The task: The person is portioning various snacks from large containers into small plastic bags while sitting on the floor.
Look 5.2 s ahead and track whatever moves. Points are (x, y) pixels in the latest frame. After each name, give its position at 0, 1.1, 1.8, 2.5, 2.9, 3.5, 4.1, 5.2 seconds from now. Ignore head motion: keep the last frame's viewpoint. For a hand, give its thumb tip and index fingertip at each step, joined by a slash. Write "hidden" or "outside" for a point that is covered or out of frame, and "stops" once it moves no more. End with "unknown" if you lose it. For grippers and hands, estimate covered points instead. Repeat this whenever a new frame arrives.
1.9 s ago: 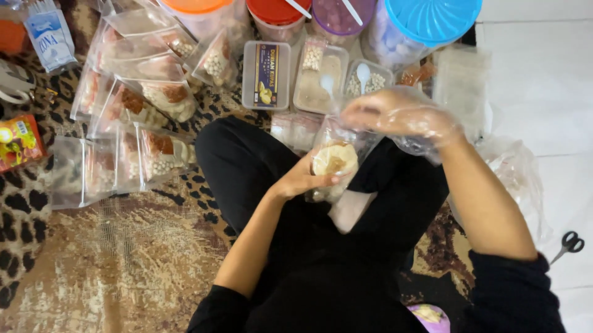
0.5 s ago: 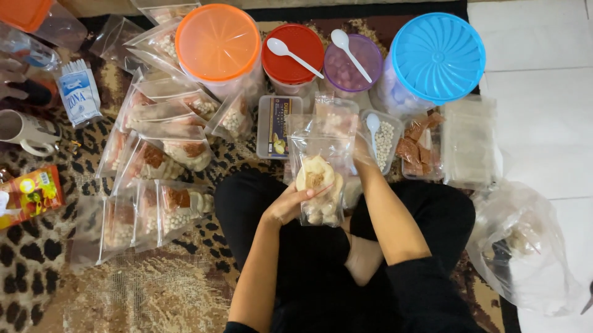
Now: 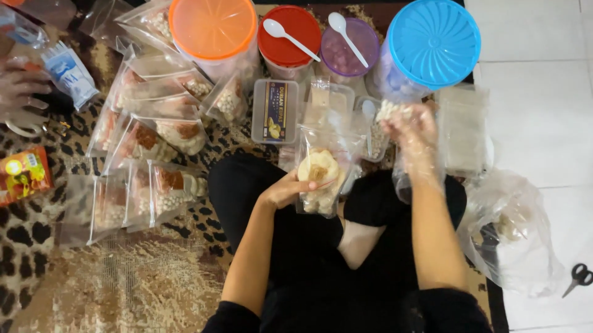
small sachet of white balls: (393, 113) (328, 150) (322, 162) (320, 169) (321, 172) (316, 170) (311, 167) (320, 189)
left hand: (318, 185)/(323, 163) (326, 188)/(331, 166) (324, 190)/(332, 170) (325, 190)/(332, 169) (326, 192)/(333, 167) (324, 186)/(331, 163) (319, 180)/(326, 168) (308, 164)/(311, 169)
right hand: (390, 115)/(405, 109) (335, 141)/(327, 140) (327, 154)/(323, 153) (322, 158)/(323, 160) (332, 160)/(347, 163) (327, 158)/(330, 164) (321, 153)/(317, 158) (327, 173)/(341, 172)

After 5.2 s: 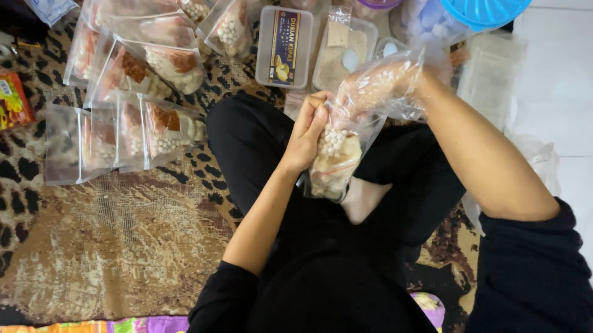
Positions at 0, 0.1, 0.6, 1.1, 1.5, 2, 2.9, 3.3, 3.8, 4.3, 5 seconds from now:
small sachet of white balls: (332, 139) (336, 139) (349, 133) (354, 143) (351, 142) (343, 131) (285, 100) (294, 90) (297, 88) (301, 98) (351, 153)
small sachet of beige powder: (337, 32) (337, 32) (337, 32) (337, 32) (337, 32) (337, 32) (337, 32) (337, 32) (339, 30) (394, 17) (389, 146)
left hand: (322, 109)/(324, 115) (326, 107)/(328, 114) (335, 106)/(336, 116) (340, 115)/(340, 124) (339, 120)/(337, 123) (357, 143)/(353, 134) (298, 108)/(297, 95) (307, 99)/(307, 90) (310, 96)/(312, 88) (318, 112)/(319, 99) (368, 174)/(364, 151)
right hand: (342, 121)/(359, 120) (346, 123)/(362, 123) (365, 71)/(366, 98) (357, 130)/(355, 130) (344, 122)/(373, 130) (341, 108)/(365, 123) (393, 42)/(388, 41) (340, 33)/(348, 29) (337, 32)/(349, 28) (410, 16)/(410, 17) (399, 126)/(384, 118)

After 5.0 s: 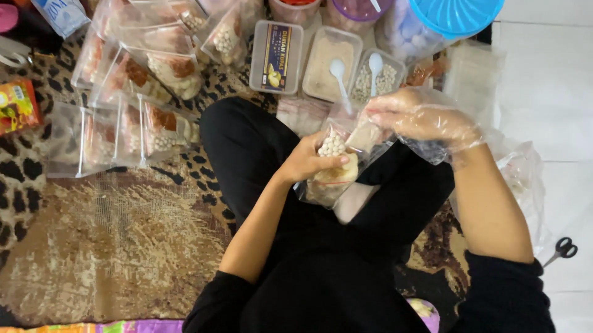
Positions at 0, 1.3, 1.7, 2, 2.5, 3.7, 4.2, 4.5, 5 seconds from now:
small sachet of white balls: (333, 144) (327, 155) (327, 150) (324, 150) (322, 147) (326, 143) (334, 142) (332, 131) (325, 116)
small sachet of beige powder: (365, 135) (344, 156) (342, 159) (339, 158) (336, 157) (343, 152) (352, 149) (355, 136) (351, 114)
left hand: (348, 164)/(345, 143) (325, 132)/(327, 137) (323, 131)/(324, 135) (320, 128)/(322, 133) (319, 126)/(323, 131) (343, 155)/(323, 114) (348, 164)/(341, 130) (350, 151)/(339, 124) (352, 129)/(331, 109)
right hand: (373, 116)/(361, 111) (348, 161)/(340, 156) (346, 157)/(338, 155) (344, 152)/(326, 136) (337, 148)/(327, 137) (351, 128)/(351, 128) (355, 117)/(356, 117) (379, 85)/(377, 81) (445, 96)/(445, 91)

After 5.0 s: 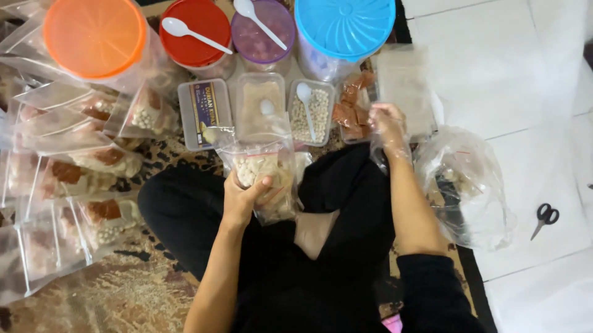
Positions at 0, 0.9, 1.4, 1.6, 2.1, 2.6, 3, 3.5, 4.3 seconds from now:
small sachet of white balls: (246, 171) (254, 161) (254, 164) (253, 165) (255, 167) (252, 169) (253, 169) (253, 170) (255, 192)
small sachet of beige powder: (265, 167) (273, 159) (272, 161) (272, 162) (275, 164) (272, 165) (273, 165) (273, 167) (275, 191)
small sachet of red chili powder: hidden (345, 112) (342, 112) (355, 93) (362, 92) (375, 100) (366, 100) (368, 99) (343, 114)
left hand: (274, 179)/(254, 160) (288, 167)/(266, 152) (284, 168)/(264, 152) (282, 170)/(262, 153) (282, 172)/(262, 155) (280, 174)/(260, 155) (280, 174)/(260, 155) (281, 175)/(261, 156) (281, 206)/(264, 184)
right hand: (372, 108)/(372, 103) (335, 117)/(343, 114) (336, 118)/(343, 114) (349, 102)/(354, 104) (361, 100)/(370, 89) (382, 98)/(382, 96) (369, 99)/(370, 92) (365, 103)/(376, 103) (341, 120)/(355, 111)

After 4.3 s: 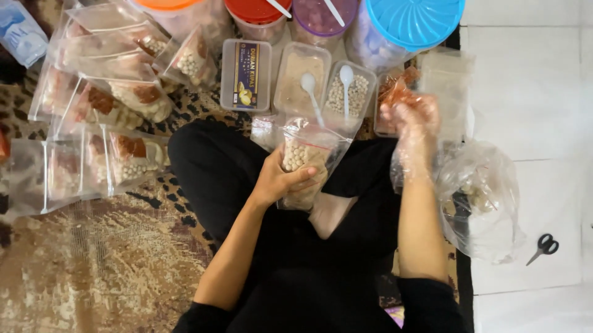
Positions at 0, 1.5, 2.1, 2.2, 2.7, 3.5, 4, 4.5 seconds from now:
small sachet of white balls: (295, 155) (299, 172) (301, 177) (302, 175) (297, 176) (296, 174) (295, 175) (298, 170)
small sachet of beige powder: (315, 159) hidden (308, 199) (306, 198) (297, 201) (296, 197) (297, 198) hidden
small sachet of red chili powder: (397, 97) (320, 184) (321, 194) (318, 194) (311, 202) (306, 200) (309, 203) (322, 190)
left hand: (319, 174)/(304, 150) (317, 193)/(306, 160) (295, 158)/(297, 164) (293, 157)/(294, 164) (290, 158)/(292, 164) (290, 155)/(291, 160) (289, 154)/(292, 160) (312, 192)/(309, 145)
right hand: (394, 103)/(411, 96) (328, 191)/(319, 178) (319, 185)/(321, 187) (320, 185)/(322, 187) (320, 195)/(305, 192) (313, 208)/(310, 200) (317, 187)/(303, 180) (315, 170)/(318, 174)

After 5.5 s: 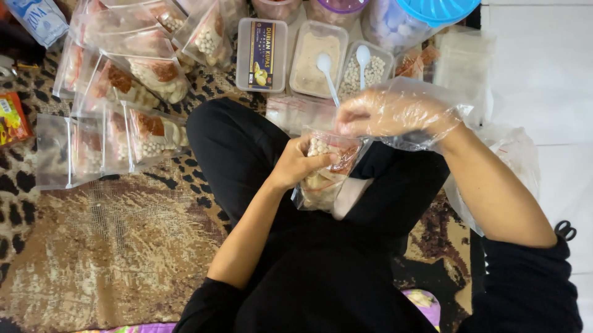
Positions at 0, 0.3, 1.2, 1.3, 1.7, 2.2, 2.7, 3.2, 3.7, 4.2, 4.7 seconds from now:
small sachet of white balls: (319, 148) (322, 151) (314, 150) (314, 152) (314, 154) (316, 160) (320, 164) (317, 160) (317, 161) stops
left hand: (335, 161)/(331, 146) (342, 164)/(339, 149) (341, 150)/(338, 139) (340, 146)/(337, 136) (330, 138)/(327, 133) (340, 144)/(339, 136) (334, 137)/(338, 138) (326, 130)/(329, 132) (329, 133)/(332, 133) (335, 141)/(335, 135) (333, 141)/(332, 136)
right hand: (344, 128)/(344, 131) (340, 146)/(334, 148) (338, 129)/(334, 126) (340, 129)/(331, 120) (357, 112)/(373, 72) (344, 139)/(343, 131) (356, 138)/(358, 139) (363, 132)/(364, 134) (363, 134)/(364, 134) (358, 133)/(361, 138) (356, 135)/(358, 135)

